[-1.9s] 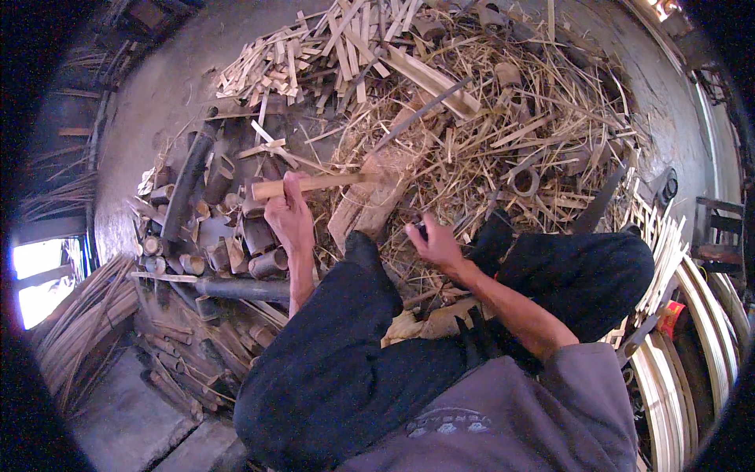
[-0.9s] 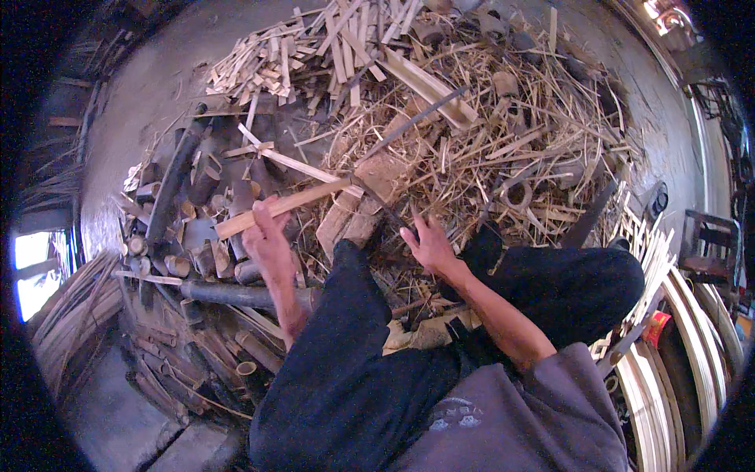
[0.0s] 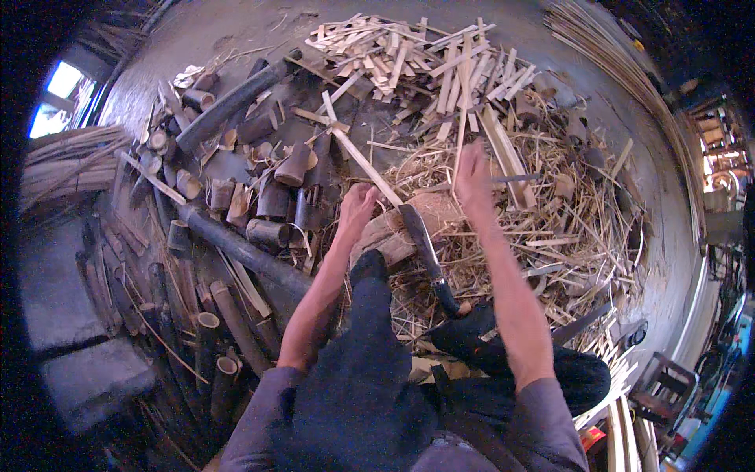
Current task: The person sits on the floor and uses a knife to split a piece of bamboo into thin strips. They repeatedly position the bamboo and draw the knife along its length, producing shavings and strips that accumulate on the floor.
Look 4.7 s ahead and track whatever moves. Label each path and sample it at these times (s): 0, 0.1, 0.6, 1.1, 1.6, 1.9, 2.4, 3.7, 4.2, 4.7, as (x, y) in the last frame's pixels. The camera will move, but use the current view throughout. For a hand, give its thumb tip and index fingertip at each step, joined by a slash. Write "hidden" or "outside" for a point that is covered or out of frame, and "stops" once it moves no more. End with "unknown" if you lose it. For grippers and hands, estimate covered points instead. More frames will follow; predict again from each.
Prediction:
long knife with dark handle: (427, 256) (427, 256) (425, 251) (486, 234) (495, 238) (480, 245) (470, 247) (498, 236) (487, 222) (478, 227)
thin pale bamboo strip: (460, 144) (454, 71) hidden hidden hidden hidden hidden hidden hidden hidden
pale bamboo strip: (366, 165) (366, 165) (336, 163) (403, 186) (441, 218) (446, 240) (444, 240) (475, 237) (467, 240) (463, 236)
left hand: (376, 189)/(370, 189) (363, 178)/(351, 179) (343, 164)/(338, 158) (406, 173)/(413, 169) (439, 215)/(442, 221) (444, 237)/(443, 249) (444, 236)/(438, 250) (457, 234)/(453, 246) (462, 234)/(459, 251) (457, 233)/(453, 248)
right hand: (464, 153)/(467, 151) (465, 131)/(470, 126) (434, 291)/(452, 258) (476, 283)/(490, 243) (495, 290)/(496, 251) (499, 278)/(469, 310) (494, 280)/(463, 314) (491, 298)/(489, 258) (492, 295)/(484, 257) (480, 280)/(479, 249)

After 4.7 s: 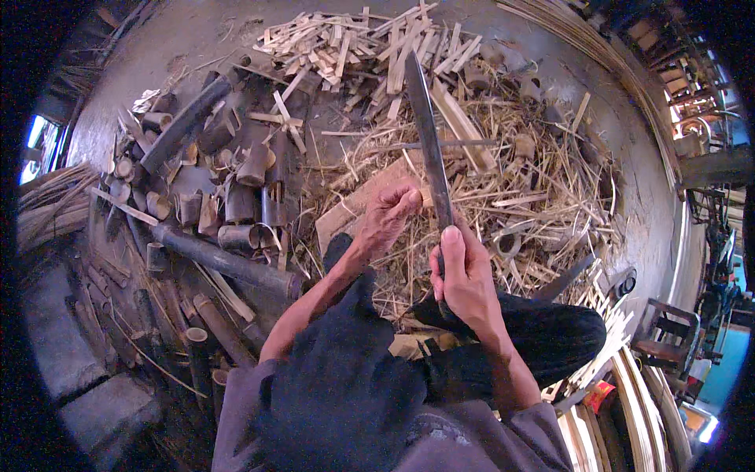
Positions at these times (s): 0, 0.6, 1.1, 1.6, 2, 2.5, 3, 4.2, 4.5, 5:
long knife with dark handle: (436, 183) (454, 176) (440, 188) (408, 163) (423, 158) (432, 165) (423, 164) (412, 164) (410, 163) (405, 172)
pale bamboo strip: (425, 197) (436, 190) (430, 195) (405, 189) (424, 186) (439, 209) (439, 197) (401, 173) (400, 173) (384, 187)
thin curved bamboo strip: hidden hidden hidden hidden hidden hidden (429, 164) (417, 152) (423, 151) (438, 163)
left hand: (417, 193)/(415, 209) (422, 184)/(419, 200) (418, 193)/(422, 203) (361, 158)/(376, 186) (438, 160)/(406, 188) (453, 177)/(424, 194) (442, 175)/(424, 185) (413, 174)/(406, 183) (405, 167)/(407, 180) (384, 176)/(401, 181)
right hand: (445, 233)/(441, 204) (456, 227)/(449, 198) (448, 233)/(439, 204) (427, 223)/(422, 199) (430, 229)/(441, 182) (434, 232)/(436, 227) (428, 223)/(433, 224) (412, 219)/(418, 221) (411, 215)/(417, 219) (403, 221)/(408, 223)

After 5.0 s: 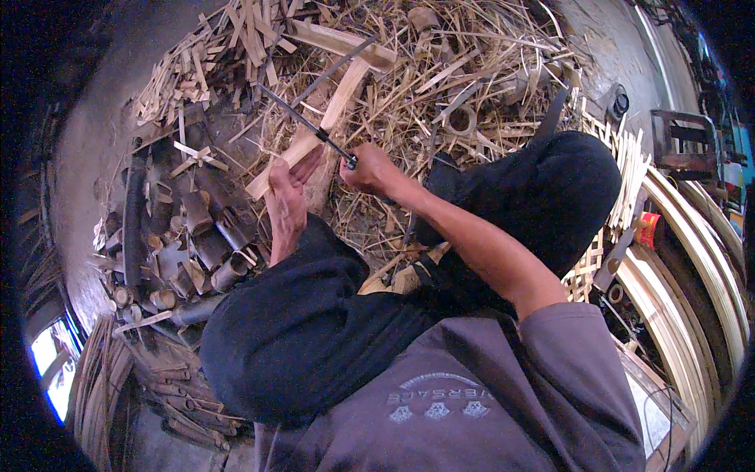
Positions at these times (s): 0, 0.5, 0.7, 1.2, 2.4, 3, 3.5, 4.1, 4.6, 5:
long knife with dark handle: (311, 129) (295, 139) (293, 143) (305, 151) (311, 165) (305, 180) (320, 174) (341, 184) (351, 183) (351, 183)
pale bamboo strip: (287, 163) (274, 158) (265, 166) (268, 198) (268, 211) (250, 227) (262, 224) (221, 239) (265, 225) (270, 44)
thin curved bamboo strip: (342, 97) (309, 108) (301, 111) (328, 103) (343, 105) (348, 104) stops
left hand: (277, 156)/(301, 145) (294, 148)/(293, 156) (288, 150)/(292, 155) (271, 169)/(292, 164) (273, 186)/(282, 178) (259, 198)/(264, 192) (259, 204)/(262, 196) (201, 232)/(201, 216) (259, 211)/(248, 195) (288, 197)/(285, 185)
right hand: (339, 171)/(348, 169) (332, 175)/(340, 169) (331, 178)/(338, 170) (334, 180)/(342, 179) (338, 186)/(345, 184) (335, 202)/(340, 196) (352, 203)/(359, 198) (348, 194)/(353, 173) (330, 233)/(337, 236) (334, 83)/(327, 69)

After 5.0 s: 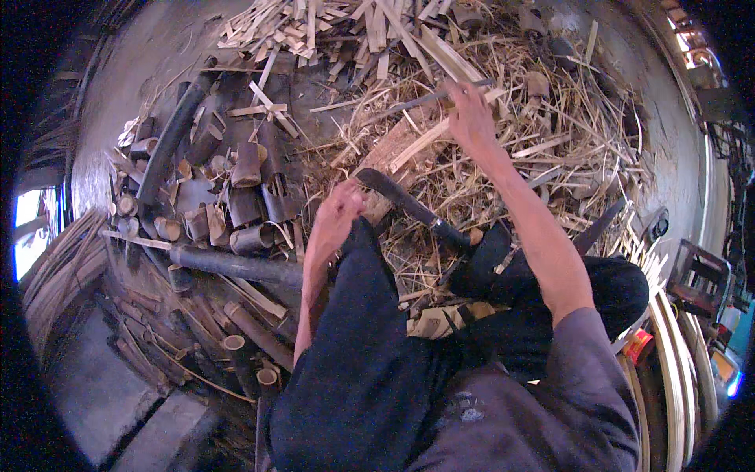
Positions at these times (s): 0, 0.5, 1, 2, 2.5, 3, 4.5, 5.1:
long knife with dark handle: (419, 212) (419, 212) (419, 212) (419, 212) (419, 212) (419, 212) (419, 212) (441, 164)
thin curved bamboo strip: (439, 130) (382, 147) (383, 182) (367, 192) (377, 208) (393, 18) outside outside
half-round bamboo section: hidden hidden hidden hidden hidden hidden (350, 158) (330, 169)
left hand: (356, 197)/(355, 182) (340, 164)/(360, 160) (326, 158)/(352, 165) (295, 166)/(320, 167) (311, 164)/(335, 171) (332, 175)/(345, 177) (280, 132)/(288, 120) (337, 142)/(325, 136)
right hand: (448, 109)/(448, 93) (429, 168)/(427, 165) (423, 209)/(424, 206) (440, 210)/(447, 216) (438, 231)/(442, 238) (413, 64)/(423, 53) (455, 194)/(454, 187) (450, 215)/(455, 194)

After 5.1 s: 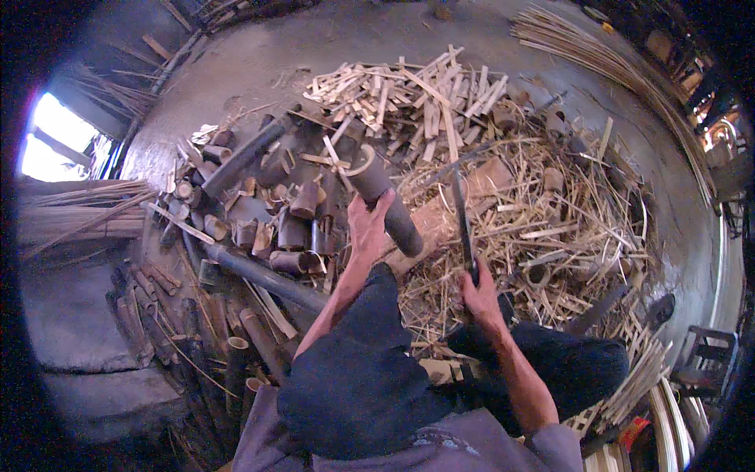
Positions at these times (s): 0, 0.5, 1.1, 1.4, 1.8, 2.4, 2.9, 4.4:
long knife with dark handle: (465, 232) (470, 217) (457, 221) (456, 226) (436, 191) (483, 192) (471, 209) (384, 239)
half-round bamboo section: (385, 203) (424, 207) (431, 221) (436, 226) (431, 206) (481, 193) (503, 215) (503, 215)
bamboo slat with dark skin: hidden hidden hidden hidden hidden (450, 196) (361, 169) (401, 219)
left hand: (392, 190)/(384, 186) (428, 221)/(423, 212) (431, 231)/(434, 215) (436, 236)/(435, 219) (420, 215)/(423, 208) (438, 223)/(438, 212) (375, 181)/(383, 181) (392, 259)/(392, 252)
right hand: (464, 274)/(472, 260) (481, 256)/(470, 246) (474, 250)/(462, 243) (466, 261)/(458, 257) (451, 248)/(455, 240) (499, 247)/(512, 234) (488, 255)/(502, 237) (428, 256)/(435, 248)

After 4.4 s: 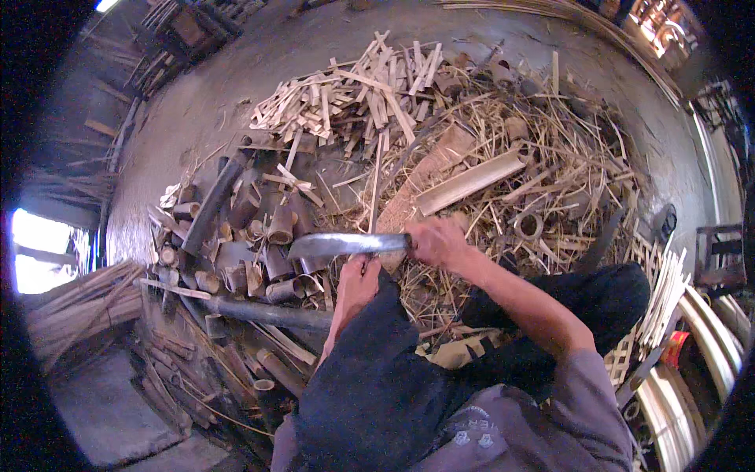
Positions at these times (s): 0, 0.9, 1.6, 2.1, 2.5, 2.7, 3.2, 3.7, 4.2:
long knife with dark handle: (366, 243) (391, 207) (378, 222) (394, 188) (445, 166) (386, 208) (493, 149) (355, 257) (361, 243)
bamboo slat with dark skin: (373, 218) (372, 221) (382, 269) (335, 206) (385, 227) (356, 238) (340, 256) (363, 224) (364, 224)
left hand: (377, 260)/(375, 253) (361, 255)/(372, 249) (357, 274)/(378, 273) (350, 211)/(354, 207) (372, 294)/(374, 269) (356, 254)/(365, 250) (334, 308)/(341, 287) (371, 258)/(377, 252) (373, 264)/(372, 262)
right hand: (412, 246)/(416, 236) (427, 228)/(435, 216) (426, 221)/(428, 207) (423, 221)/(434, 215) (454, 182)/(466, 178) (424, 226)/(429, 214) (495, 187)/(502, 186) (408, 256)/(403, 243) (410, 252)/(412, 240)

